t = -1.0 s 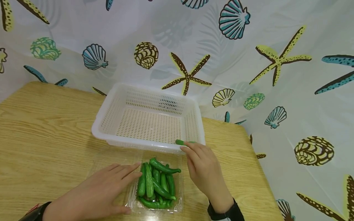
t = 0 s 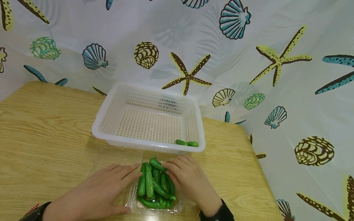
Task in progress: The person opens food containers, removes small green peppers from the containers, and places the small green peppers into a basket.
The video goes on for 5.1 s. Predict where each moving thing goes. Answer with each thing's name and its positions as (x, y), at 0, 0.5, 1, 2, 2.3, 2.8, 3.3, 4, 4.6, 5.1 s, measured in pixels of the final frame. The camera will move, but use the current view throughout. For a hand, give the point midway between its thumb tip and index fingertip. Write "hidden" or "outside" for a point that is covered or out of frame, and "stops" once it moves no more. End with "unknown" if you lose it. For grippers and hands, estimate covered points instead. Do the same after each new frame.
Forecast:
curved dark green pepper: (160, 166) (161, 167) (160, 167) (163, 161) (171, 152) (181, 143) (186, 143) (187, 142) (182, 143) (144, 134)
right hand: (166, 165) (166, 166) (166, 167) (172, 160) (179, 153) (190, 146) (194, 144) (196, 146) (191, 147) (187, 149)

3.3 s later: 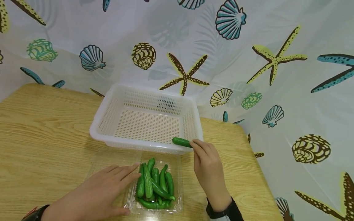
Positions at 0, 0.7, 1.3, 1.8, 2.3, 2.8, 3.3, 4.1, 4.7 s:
curved dark green pepper: (184, 142) (185, 142) (180, 143) (142, 134) stops
tapered bright green pepper: (160, 192) (160, 192) (160, 192) (160, 192) (160, 192) (160, 192) (160, 192) (158, 189) (161, 182)
right hand: (193, 144) (194, 146) (190, 146) (186, 148) (177, 157) (169, 168) (161, 177) (157, 184) (160, 177)

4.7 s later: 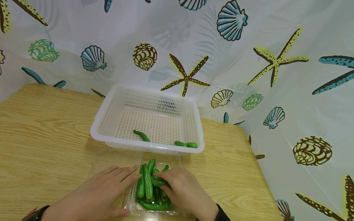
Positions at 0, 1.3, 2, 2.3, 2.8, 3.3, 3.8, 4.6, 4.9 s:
tapered bright green pepper: (161, 183) (169, 162) (179, 149) (182, 147) (184, 143) (186, 143) (185, 143) (167, 134) (167, 134)
right hand: (160, 178) (173, 161) (185, 150) (185, 148) (190, 145) (193, 144) (193, 146) (191, 146) (188, 148)

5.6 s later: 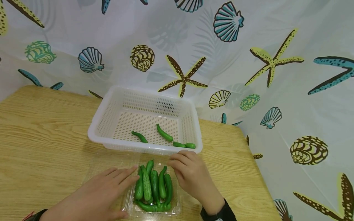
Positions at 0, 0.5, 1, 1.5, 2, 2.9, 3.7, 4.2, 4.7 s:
small dark green pepper: (169, 187) (169, 187) (169, 185) (167, 185) (167, 185) (166, 181) (166, 175) (166, 171) (168, 168)
right hand: (171, 161) (167, 174) (166, 180) (167, 179) (165, 178) (164, 175) (163, 170) (163, 165) (167, 159)

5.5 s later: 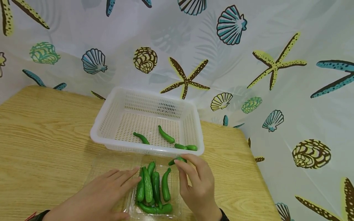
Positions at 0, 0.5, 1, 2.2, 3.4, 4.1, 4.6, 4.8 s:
small dark green pepper: (178, 160) (183, 151) (188, 147) (185, 144) (181, 143) stops
right hand: (178, 160) (185, 158) (191, 153) (191, 147) (175, 159) (166, 172) (164, 179) (164, 182)

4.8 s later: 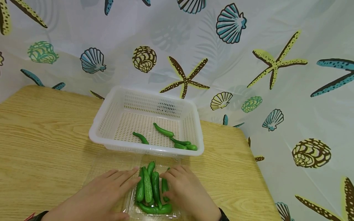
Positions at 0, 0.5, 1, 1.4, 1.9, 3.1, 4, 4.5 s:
slender curved green pepper: (165, 185) (165, 186) (165, 186) (165, 186) (166, 185) (164, 175) stops
right hand: (164, 182) (164, 186) (163, 187) (164, 187) (165, 187) (169, 173) (170, 171) (168, 167)

